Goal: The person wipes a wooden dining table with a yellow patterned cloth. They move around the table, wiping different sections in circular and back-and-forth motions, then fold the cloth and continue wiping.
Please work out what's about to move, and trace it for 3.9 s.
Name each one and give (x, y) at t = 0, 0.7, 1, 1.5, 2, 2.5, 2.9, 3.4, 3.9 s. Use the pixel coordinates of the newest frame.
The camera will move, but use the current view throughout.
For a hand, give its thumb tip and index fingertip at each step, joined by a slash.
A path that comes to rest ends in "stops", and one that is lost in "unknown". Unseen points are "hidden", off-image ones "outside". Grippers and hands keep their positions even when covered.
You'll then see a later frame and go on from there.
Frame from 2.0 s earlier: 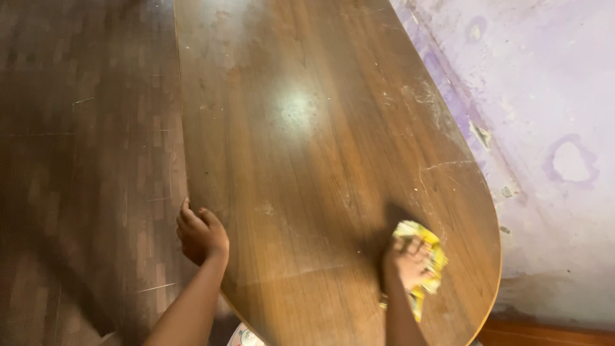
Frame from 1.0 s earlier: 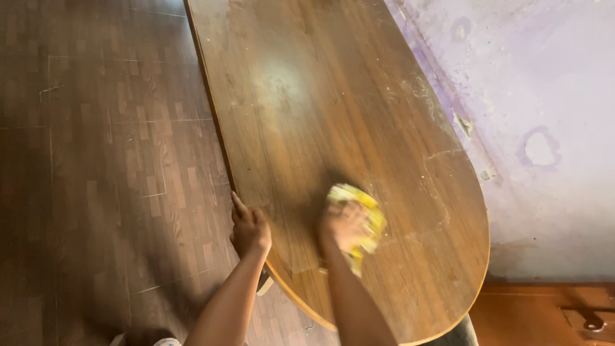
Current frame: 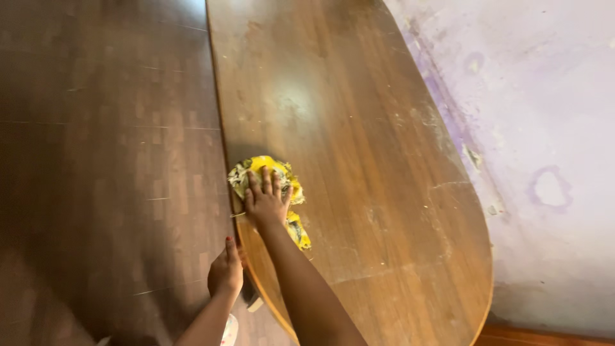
yellow patterned cloth: (271, 190) (260, 268) (256, 248) (361, 284) (225, 178) (364, 249) (220, 140) (312, 245) (237, 177)
left hand: (231, 239)/(238, 252) (224, 220)/(213, 229) (225, 221)/(214, 233) (223, 229)/(220, 186) (210, 273)/(229, 262) (219, 231)/(238, 208) (223, 232)/(247, 212) (220, 241)/(242, 218) (203, 184)/(204, 158)
right hand: (248, 192)/(250, 171) (234, 271)/(238, 243) (232, 248)/(241, 223) (347, 257)/(366, 256) (200, 186)/(206, 167) (354, 226)/(372, 228) (195, 134)/(204, 117) (292, 229)/(313, 218) (208, 174)/(230, 155)

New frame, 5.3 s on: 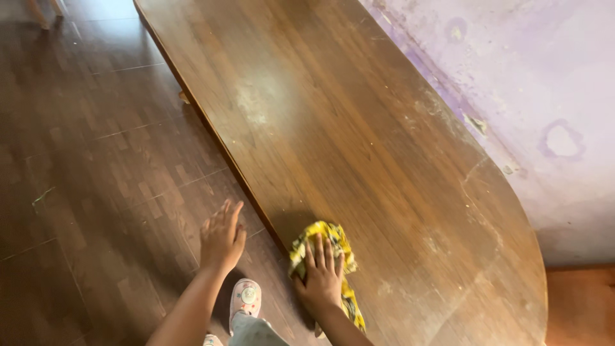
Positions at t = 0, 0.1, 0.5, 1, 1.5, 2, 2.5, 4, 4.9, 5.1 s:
yellow patterned cloth: (325, 261) (312, 235) (278, 194) (389, 233) (400, 234) (400, 188) (332, 180) (380, 149) (455, 191) (484, 261)
left hand: (241, 226)/(240, 202) (230, 230)/(228, 206) (223, 231)/(229, 210) (319, 271)/(333, 249) (321, 252)/(326, 247) (335, 237)/(348, 222) (334, 245)/(341, 235) (338, 198)/(349, 187) (332, 225)/(343, 213) (332, 218)/(345, 207)
right hand: (294, 276)/(308, 241) (279, 244)/(294, 212) (250, 204)/(259, 176) (371, 225)/(385, 210) (386, 228)/(391, 214) (390, 185)/(398, 173) (322, 182)/(325, 178) (367, 139)/(377, 133) (445, 174)/(455, 175) (472, 233)/(489, 241)

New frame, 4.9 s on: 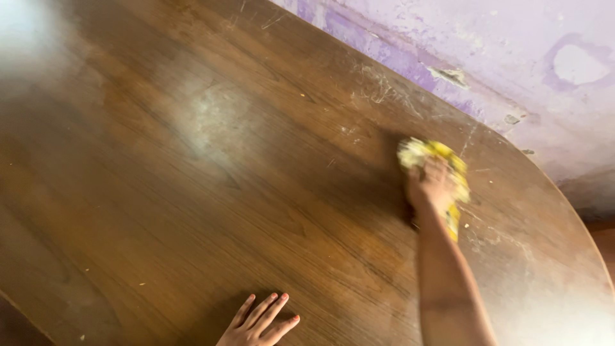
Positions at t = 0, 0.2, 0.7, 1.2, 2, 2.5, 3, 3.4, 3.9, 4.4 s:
yellow patterned cloth: (436, 176) (504, 255) outside (214, 282) (65, 339) outside outside outside outside outside
left hand: (285, 342)/(294, 315) outside/(289, 319) (190, 308)/(171, 275) (105, 334)/(74, 304) outside (45, 299)/(52, 281) (6, 326)/(21, 308) outside/(14, 297) outside/(15, 297) (5, 322)/(16, 307)
right hand: (414, 168)/(428, 159) (478, 232)/(503, 229) outside/(220, 332) (196, 282)/(212, 242) (69, 316)/(97, 272) outside/(245, 330) (45, 337)/(85, 266) outside/(164, 345) (134, 302)/(130, 287) outside

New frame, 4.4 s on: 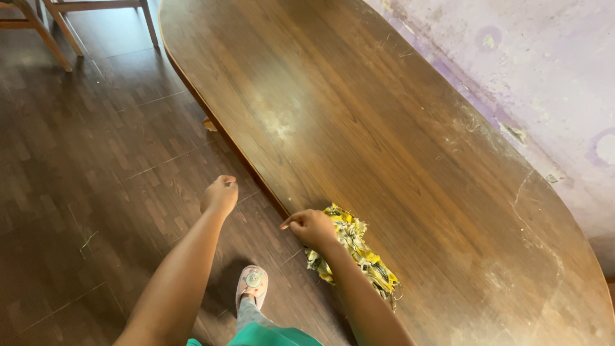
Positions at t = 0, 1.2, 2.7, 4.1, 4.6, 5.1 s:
yellow patterned cloth: (349, 253) (305, 199) (282, 142) (340, 207) (258, 143) (277, 113)
left hand: (231, 185)/(230, 181) (228, 175)/(226, 173) (206, 138)/(203, 150) (184, 142)/(185, 127) (219, 152)/(238, 136) (227, 167)/(242, 145)
right hand: (295, 227)/(285, 225) (267, 208)/(288, 173) (261, 141)/(275, 125) (323, 191)/(344, 178) (235, 156)/(247, 134) (253, 113)/(268, 106)

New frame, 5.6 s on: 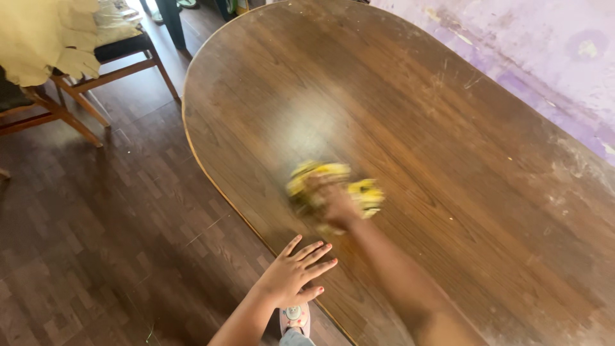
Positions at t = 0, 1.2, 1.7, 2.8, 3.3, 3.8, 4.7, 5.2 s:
yellow patterned cloth: (329, 193) (374, 171) (380, 161) (373, 171) (315, 171) (287, 201) (343, 165) (378, 179)
left hand: (321, 291)/(333, 261) (343, 273)/(350, 245) (342, 252)/(345, 224) (324, 281)/(332, 263) (318, 289)/(340, 277) (316, 294)/(331, 277) (256, 238)/(275, 215) (238, 209)/(257, 181)
right hand: (315, 218)/(305, 181) (340, 154)/(366, 141) (354, 155)/(371, 134) (344, 172)/(349, 148) (300, 193)/(290, 164) (259, 209)/(259, 173) (310, 148)/(337, 133) (358, 166)/(384, 153)

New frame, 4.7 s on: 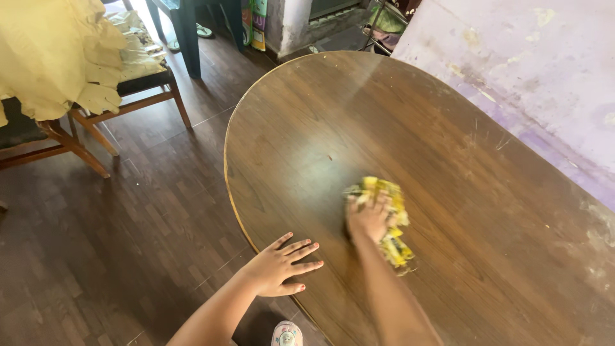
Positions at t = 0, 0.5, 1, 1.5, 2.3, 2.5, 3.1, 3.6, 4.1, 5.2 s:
yellow patterned cloth: (381, 213) (412, 226) (293, 174) (355, 197) (251, 169) (275, 155) (280, 176) (364, 239) (305, 164) (329, 127)
left hand: (304, 288)/(320, 264) (284, 258)/(301, 230) (268, 261)/(284, 230) (248, 247)/(266, 216) (215, 241)/(243, 227) (215, 240)/(243, 230) (244, 156)/(249, 137) (275, 146)/(275, 161) (272, 139)/(273, 149) (242, 99)/(248, 107)
right hand: (349, 196)/(373, 183) (392, 213)/(416, 201) (263, 172)/(278, 154) (325, 185)/(338, 181) (230, 181)/(224, 164) (252, 160)/(251, 142) (259, 179)/(261, 159) (345, 231)/(372, 218) (285, 155)/(301, 141) (313, 120)/(327, 108)

